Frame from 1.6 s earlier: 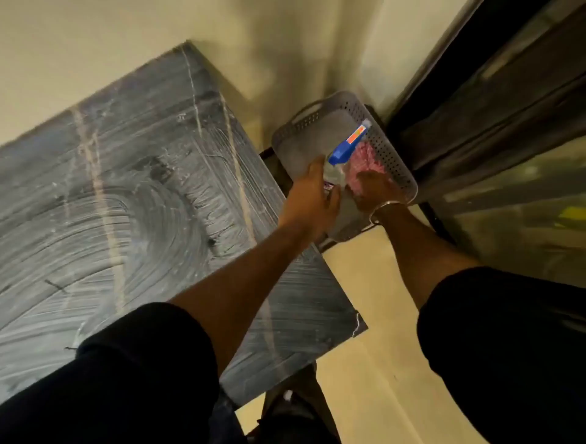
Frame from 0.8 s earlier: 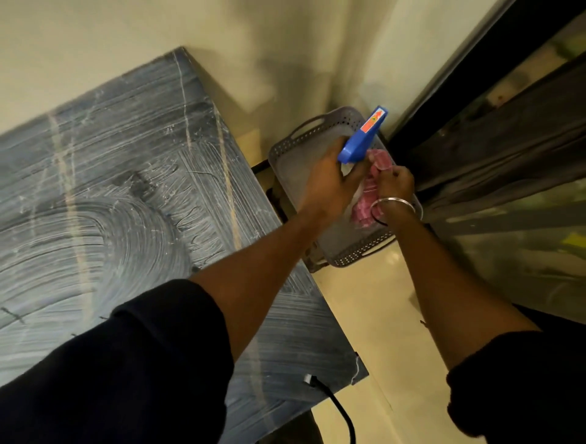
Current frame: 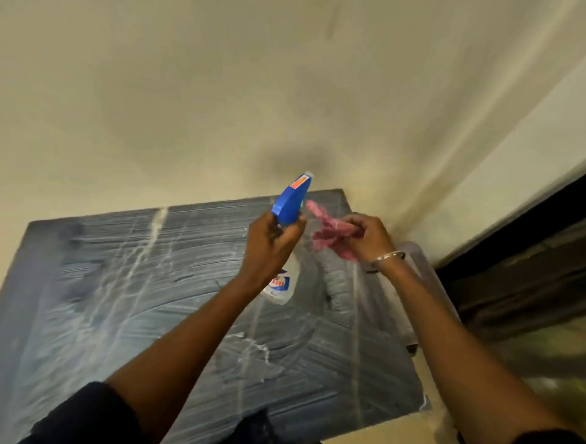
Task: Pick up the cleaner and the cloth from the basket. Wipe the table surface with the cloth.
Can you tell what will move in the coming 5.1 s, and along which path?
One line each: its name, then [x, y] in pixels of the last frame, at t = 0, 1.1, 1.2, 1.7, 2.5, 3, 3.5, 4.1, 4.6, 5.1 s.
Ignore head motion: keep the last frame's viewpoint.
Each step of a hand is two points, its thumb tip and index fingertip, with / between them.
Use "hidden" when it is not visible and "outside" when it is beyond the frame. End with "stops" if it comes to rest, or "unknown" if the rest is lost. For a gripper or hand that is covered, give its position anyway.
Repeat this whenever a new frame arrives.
clear spray bottle with blue trigger: [287, 265] [24, 391] [26, 393] [33, 411] outside outside outside outside outside outside
pink checked cloth: [331, 232] [156, 286] [163, 273] [167, 273] [126, 260] [71, 234] [55, 226] [77, 226] [40, 230] [106, 220]
left hand: [300, 218]/[297, 225] [80, 302]/[74, 298] [85, 305]/[80, 304] [98, 309]/[79, 320] [28, 288]/[13, 305] [14, 255]/[5, 265] outside outside outside outside
right hand: [333, 244]/[335, 227] [167, 287]/[169, 271] [170, 282]/[171, 265] [172, 284]/[174, 261] [130, 260]/[133, 244] [67, 237]/[81, 219] [36, 255]/[52, 232] [72, 250]/[74, 226] [29, 258]/[29, 225] [91, 240]/[101, 215]

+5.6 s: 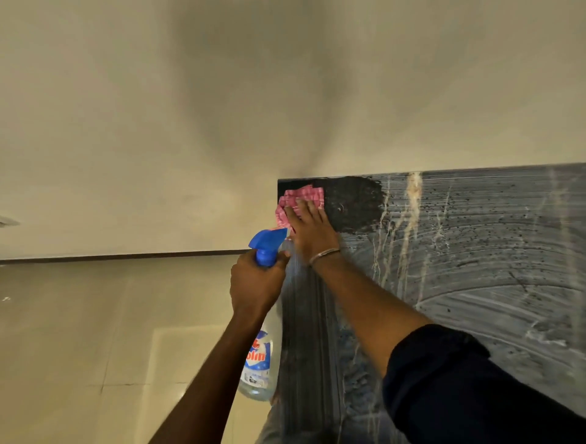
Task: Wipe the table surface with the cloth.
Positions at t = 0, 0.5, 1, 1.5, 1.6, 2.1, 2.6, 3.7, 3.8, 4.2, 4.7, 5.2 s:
clear spray bottle with blue trigger: [268, 334] [231, 304] [234, 312] [230, 321] [231, 322] [232, 338] [231, 346] [243, 386] [245, 394] [245, 407] [221, 411] [224, 417]
pink checked cloth: [299, 204] [323, 214] [368, 215] [296, 229] [319, 231] [303, 244] [381, 248] [329, 270] [304, 276] [379, 277] [287, 288] [389, 294]
left hand: [283, 250]/[275, 261] [257, 236]/[249, 241] [259, 237]/[252, 245] [256, 247]/[249, 255] [258, 247]/[250, 255] [261, 262]/[254, 270] [262, 270]/[254, 275] [267, 301]/[259, 309] [266, 308]/[258, 317] [266, 319]/[258, 326] [246, 323]/[238, 330] [252, 330]/[244, 335]
right hand: [292, 234]/[290, 202] [304, 241]/[312, 207] [355, 237]/[360, 209] [291, 262]/[285, 227] [318, 261]/[311, 227] [288, 280]/[288, 242] [368, 269]/[373, 241] [320, 300]/[319, 265] [291, 310]/[289, 274] [368, 307]/[367, 274] [281, 331]/[270, 295] [376, 320]/[376, 287]

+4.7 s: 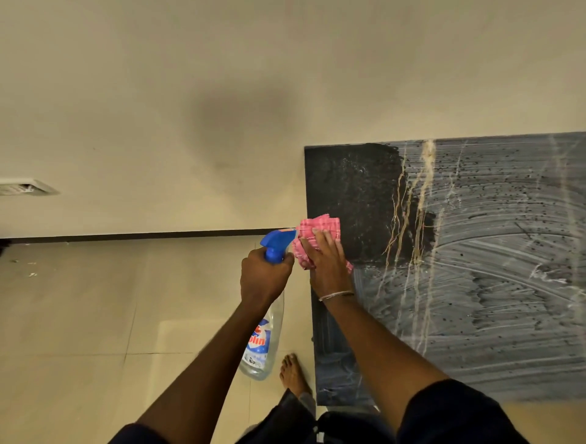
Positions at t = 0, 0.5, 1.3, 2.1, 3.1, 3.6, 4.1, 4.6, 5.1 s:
clear spray bottle with blue trigger: [268, 323] [271, 328] [273, 350] [275, 365] [273, 384] [272, 384] [272, 396] [274, 403] [300, 437]
pink checked cloth: [317, 236] [409, 238] [400, 254] [411, 271] [348, 302] [424, 309] [333, 332] [380, 337] [391, 354]
left hand: [287, 252]/[280, 259] [293, 258]/[286, 263] [297, 276]/[290, 280] [298, 286]/[291, 291] [300, 305]/[291, 310] [301, 305]/[291, 308] [303, 318]/[294, 322] [302, 323]/[293, 329] [324, 351]/[312, 355]
right hand: [311, 275]/[301, 241] [397, 263]/[397, 233] [384, 275]/[390, 247] [397, 298]/[402, 264] [343, 335]/[337, 298] [413, 338]/[415, 304] [331, 373]/[319, 332] [370, 369]/[367, 332] [391, 393]/[381, 354]

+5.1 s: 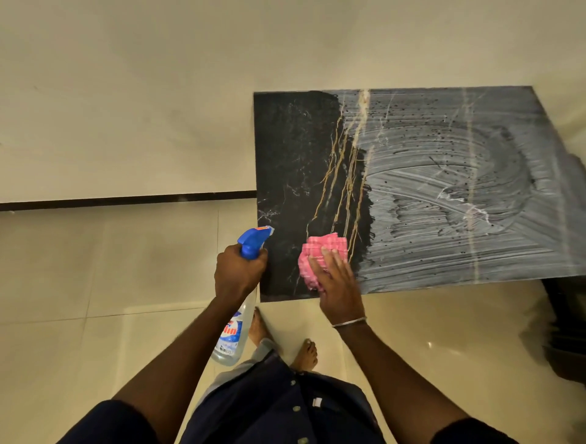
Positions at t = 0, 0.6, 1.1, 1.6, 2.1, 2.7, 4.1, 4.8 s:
clear spray bottle with blue trigger: [241, 316] [270, 329] [285, 318] [282, 294] [279, 267] [298, 258] [302, 233] [300, 212]
pink checked cloth: [322, 257] [343, 262] [404, 253] [332, 236] [367, 219] [404, 206] [385, 175] [389, 157]
left hand: [262, 249]/[253, 255] [290, 259]/[280, 261] [307, 252]/[297, 251] [305, 231]/[297, 232] [307, 212]/[301, 212] [326, 201]/[318, 201] [320, 177]/[313, 177] [315, 160]/[309, 161]
right hand: [323, 289]/[313, 256] [337, 293]/[331, 258] [398, 279]/[397, 250] [334, 266]/[323, 236] [358, 248]/[355, 215] [396, 233]/[397, 202] [384, 200]/[377, 172] [388, 185]/[383, 155]

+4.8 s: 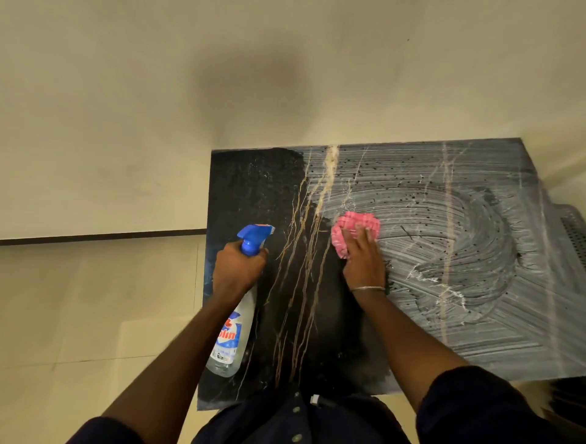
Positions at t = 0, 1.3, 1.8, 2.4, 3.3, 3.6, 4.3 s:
clear spray bottle with blue trigger: [239, 315] [240, 289] [245, 279] [247, 271] [246, 262] [240, 252] [239, 247]
pink checked cloth: [354, 231] [300, 208] [316, 197] [337, 184] [291, 171] [343, 156] [332, 152]
left hand: [261, 249]/[255, 249] [261, 228]/[255, 228] [266, 220]/[259, 222] [268, 212]/[261, 212] [265, 206]/[259, 207] [260, 197]/[253, 199] [257, 194]/[252, 196]
right hand: [353, 262]/[347, 229] [298, 233]/[292, 206] [305, 223]/[307, 192] [318, 208]/[327, 178] [291, 197]/[282, 167] [333, 182]/[335, 151] [329, 179]/[324, 148]

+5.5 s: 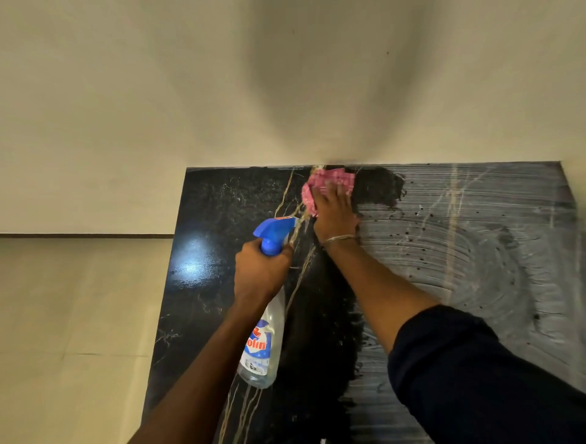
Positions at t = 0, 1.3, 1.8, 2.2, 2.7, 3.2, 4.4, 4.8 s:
clear spray bottle with blue trigger: [269, 320] [261, 316] [265, 326] [268, 336] [264, 344] [263, 359] [260, 374] [260, 379]
pink checked cloth: [327, 188] [414, 211] [362, 219] [380, 228] [405, 239] [327, 253] [422, 279] [332, 293]
left hand: [287, 245]/[282, 253] [290, 243]/[284, 247] [290, 252]/[283, 258] [296, 264]/[288, 267] [293, 271]/[285, 277] [293, 284]/[284, 288] [294, 301]/[287, 295] [295, 306]/[289, 303]
right hand: [322, 215]/[316, 184] [400, 240]/[404, 206] [359, 251]/[354, 215] [366, 260]/[367, 221] [400, 271]/[397, 235] [317, 288]/[312, 252] [418, 315]/[409, 274] [326, 340]/[313, 298]

